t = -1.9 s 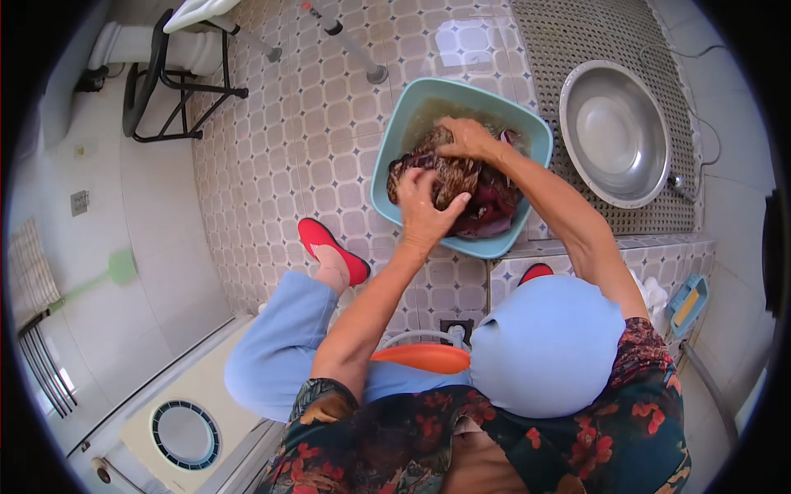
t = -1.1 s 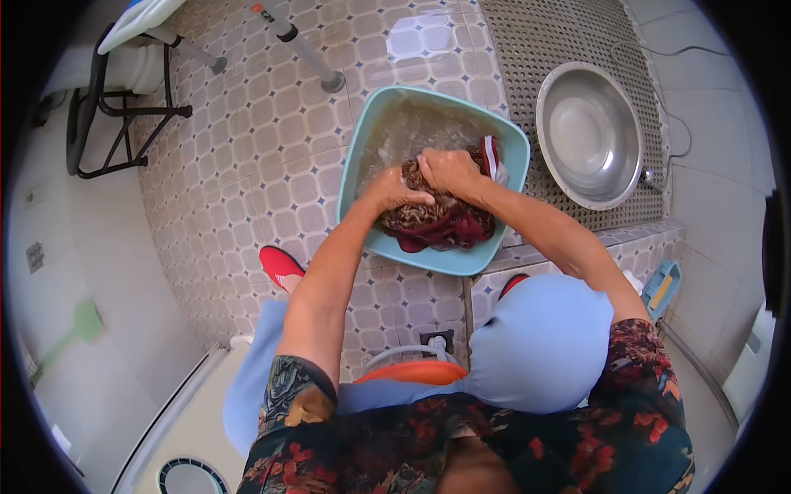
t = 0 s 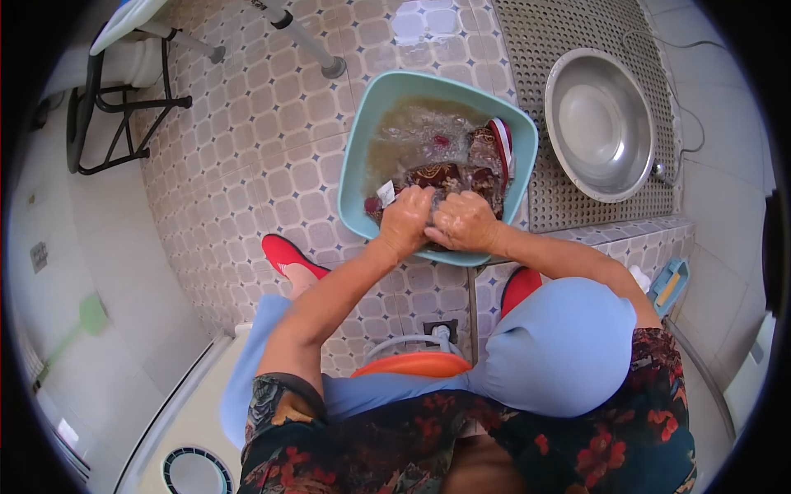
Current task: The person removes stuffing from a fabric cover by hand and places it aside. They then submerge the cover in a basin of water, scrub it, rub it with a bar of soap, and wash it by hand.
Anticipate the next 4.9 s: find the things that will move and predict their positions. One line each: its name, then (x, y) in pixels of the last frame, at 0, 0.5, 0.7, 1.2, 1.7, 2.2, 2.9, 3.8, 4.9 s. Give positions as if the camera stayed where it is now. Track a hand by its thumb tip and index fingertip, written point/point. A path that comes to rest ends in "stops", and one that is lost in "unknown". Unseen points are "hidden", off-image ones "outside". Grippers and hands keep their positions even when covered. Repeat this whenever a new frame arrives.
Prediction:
brown and maroon patterned fabric cover: (447, 188) (440, 195) (444, 191) (445, 192) (441, 190) (414, 187) (383, 170) (444, 206) (464, 225)
left hand: (430, 225)/(433, 190) (428, 153)/(413, 133) (409, 147)/(387, 135) (439, 238)/(425, 218) (428, 162)/(402, 153) (374, 170)/(364, 163) (304, 207)/(258, 173) (388, 180)/(371, 172) (435, 215)/(425, 203)
right hand: (431, 233)/(446, 225) (410, 138)/(417, 134) (413, 121)/(414, 116) (448, 246)/(457, 225) (424, 153)/(432, 142) (437, 120)/(437, 123) (489, 116)/(478, 112) (442, 178)/(440, 145) (514, 176)/(502, 108)

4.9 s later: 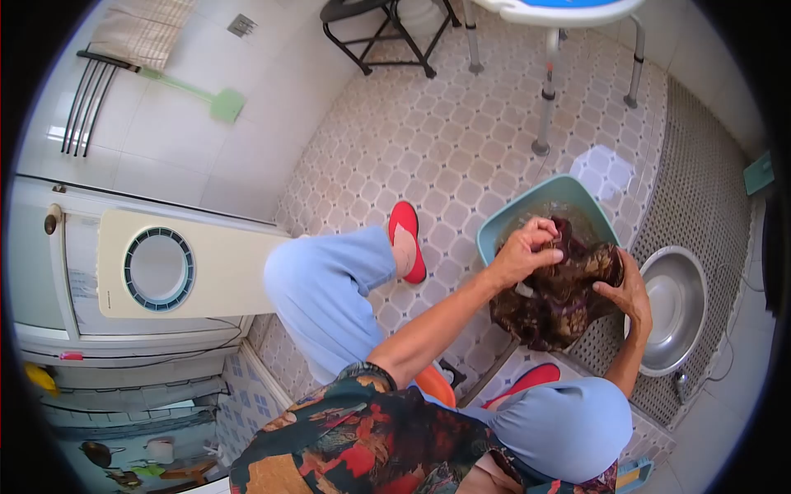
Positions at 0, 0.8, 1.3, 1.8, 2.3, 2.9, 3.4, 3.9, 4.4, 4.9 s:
brown and maroon patterned fabric cover: (556, 290) (549, 284) (548, 303) (553, 270) (534, 291) (544, 273) (545, 289) (561, 292) (552, 278) (550, 286)
left hand: (557, 259)/(555, 251) (528, 205)/(532, 200) (545, 232)/(556, 235) (549, 208)/(525, 181) (543, 238)/(543, 223) (536, 206)/(549, 221) (539, 228)/(555, 237) (573, 255)/(577, 250) (542, 217)/(546, 215) (508, 224)/(521, 226)
right hand: (599, 289)/(619, 246) (581, 265)/(592, 216) (548, 236)/(551, 243) (598, 219)/(611, 217) (552, 240)/(565, 225) (552, 239)/(552, 228) (540, 230)/(545, 224) (586, 243)/(569, 230) (580, 258)/(572, 240) (524, 243)/(525, 245)

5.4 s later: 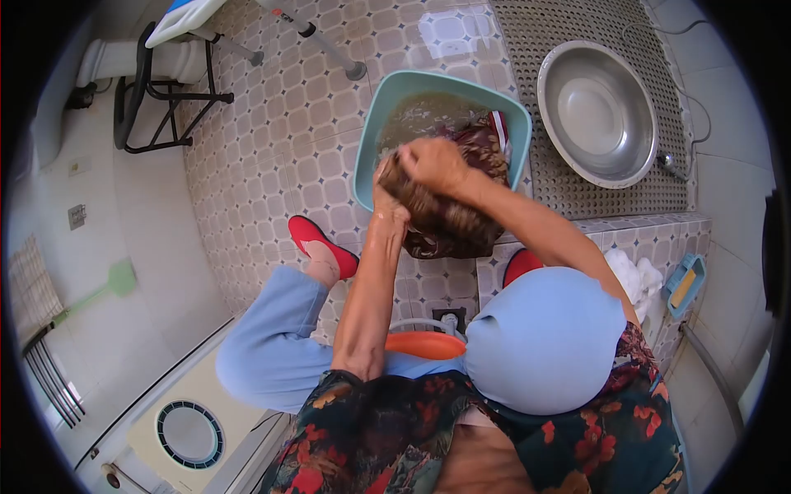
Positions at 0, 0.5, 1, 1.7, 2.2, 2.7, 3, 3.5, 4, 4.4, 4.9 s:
brown and maroon patterned fabric cover: (447, 204) (437, 191) (441, 197) (405, 169) (413, 132) (432, 140) (436, 138) (437, 150) (434, 157) (440, 153) (429, 158)
small wad of white stuffing: hidden hidden hidden hidden (405, 138) (445, 160) (456, 171) (447, 160) (636, 233) (620, 310) hidden
left hand: (394, 151)/(407, 147) (384, 175)/(375, 167) (413, 165)/(400, 152) (293, 103)/(296, 93) (342, 123)/(356, 97) (408, 140)/(419, 128) (451, 180)/(416, 149) (406, 150)/(401, 148) (361, 154)/(377, 155) (412, 169)/(396, 161) (305, 134)/(336, 118)
right hand: (400, 151)/(410, 158) (441, 161)/(440, 145) (438, 212)/(421, 203) (413, 250)/(397, 244) (444, 140)/(444, 112) (438, 162)/(448, 149) (440, 177)/(441, 170) (459, 172)/(464, 157) (643, 244)/(646, 232) (630, 308)/(636, 296) (588, 266)/(589, 249)

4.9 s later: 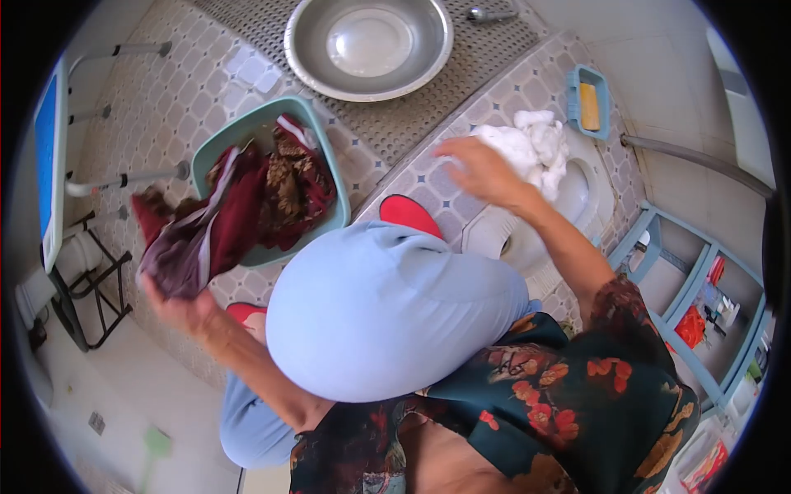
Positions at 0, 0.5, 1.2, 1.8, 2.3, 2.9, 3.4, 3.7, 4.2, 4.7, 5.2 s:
brown and maroon patterned fabric cover: (235, 210) (144, 277) (237, 197) (260, 196) (281, 199) (260, 201) (270, 209) (225, 218) (232, 206) (244, 213) (253, 216)
right hand: (451, 172)/(439, 156) (270, 234)/(247, 171) (249, 144)/(249, 111) (290, 219)/(277, 196) (252, 174)/(261, 160) (263, 172)/(253, 127) (256, 174)/(250, 150) (206, 223)/(192, 198) (277, 209)/(257, 203) (253, 189)/(241, 136) (269, 246)/(257, 225)

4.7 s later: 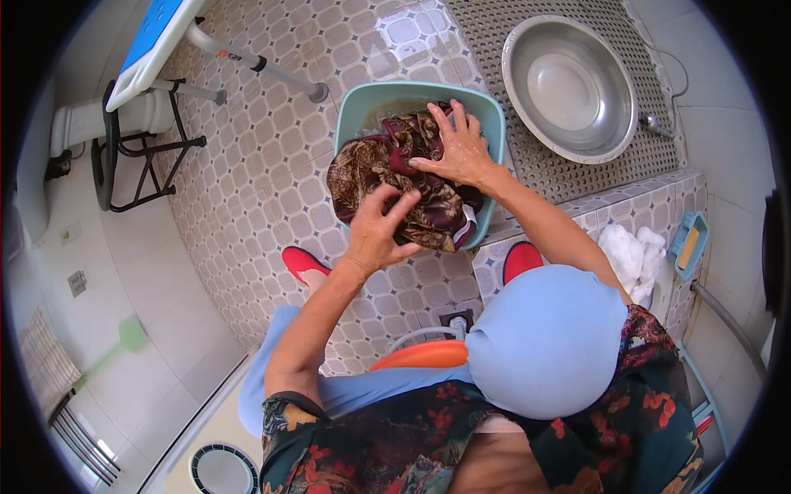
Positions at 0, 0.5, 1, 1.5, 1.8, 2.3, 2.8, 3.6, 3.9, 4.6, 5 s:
brown and maroon patterned fabric cover: (402, 179) (407, 186) (406, 197) (411, 190) (414, 184) (410, 183) (408, 194) (409, 174) (411, 178) (408, 182) (407, 184)
left hand: (417, 246)/(416, 196) (400, 207)/(395, 164) (403, 174)/(398, 149) (412, 229)/(404, 193) (428, 236)/(396, 171) (408, 220)/(393, 190) (421, 185)/(404, 160) (391, 158)/(369, 161) (386, 165)/(376, 172) (380, 189)/(373, 191) (383, 184)/(372, 182)
right hand: (418, 161)/(435, 108) (414, 225)/(415, 199) (400, 159)/(414, 153) (422, 108)/(427, 107) (417, 141)/(423, 107) (409, 249)/(414, 231) (401, 145)/(407, 145) (470, 250)/(457, 253) (480, 229)/(465, 215) (485, 218)/(472, 204) (477, 210)/(472, 198)

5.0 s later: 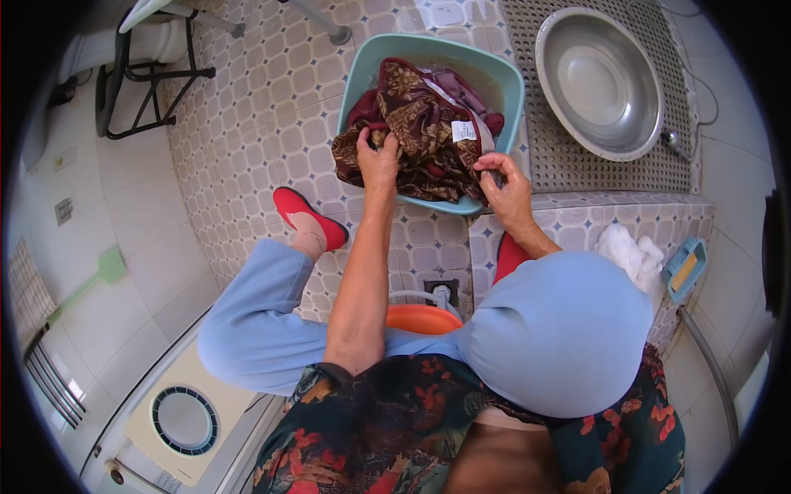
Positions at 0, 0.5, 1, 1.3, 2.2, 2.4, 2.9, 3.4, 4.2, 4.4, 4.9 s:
brown and maroon patterned fabric cover: (418, 136) (422, 139) (432, 135) (430, 139) (451, 143) (442, 152) (427, 139) (427, 147) (431, 126) (420, 124) (424, 120)
left hand: (392, 131)/(381, 129) (292, 137)/(262, 116) (316, 151)/(296, 138) (321, 152)/(313, 151) (371, 192)/(360, 175) (363, 208)/(355, 184) (325, 131)/(344, 121) (380, 109)/(397, 104) (356, 103)/(340, 109) (392, 132)/(355, 136) (419, 168)/(386, 148)
right hand: (486, 176)/(483, 163) (531, 148)/(537, 130) (567, 122)/(566, 104) (562, 125)/(559, 107) (444, 188)/(418, 114) (436, 181)/(399, 92) (445, 112)/(433, 75) (389, 100)/(399, 106) (489, 87)/(493, 72) (479, 165)/(489, 124) (491, 104)/(482, 86)

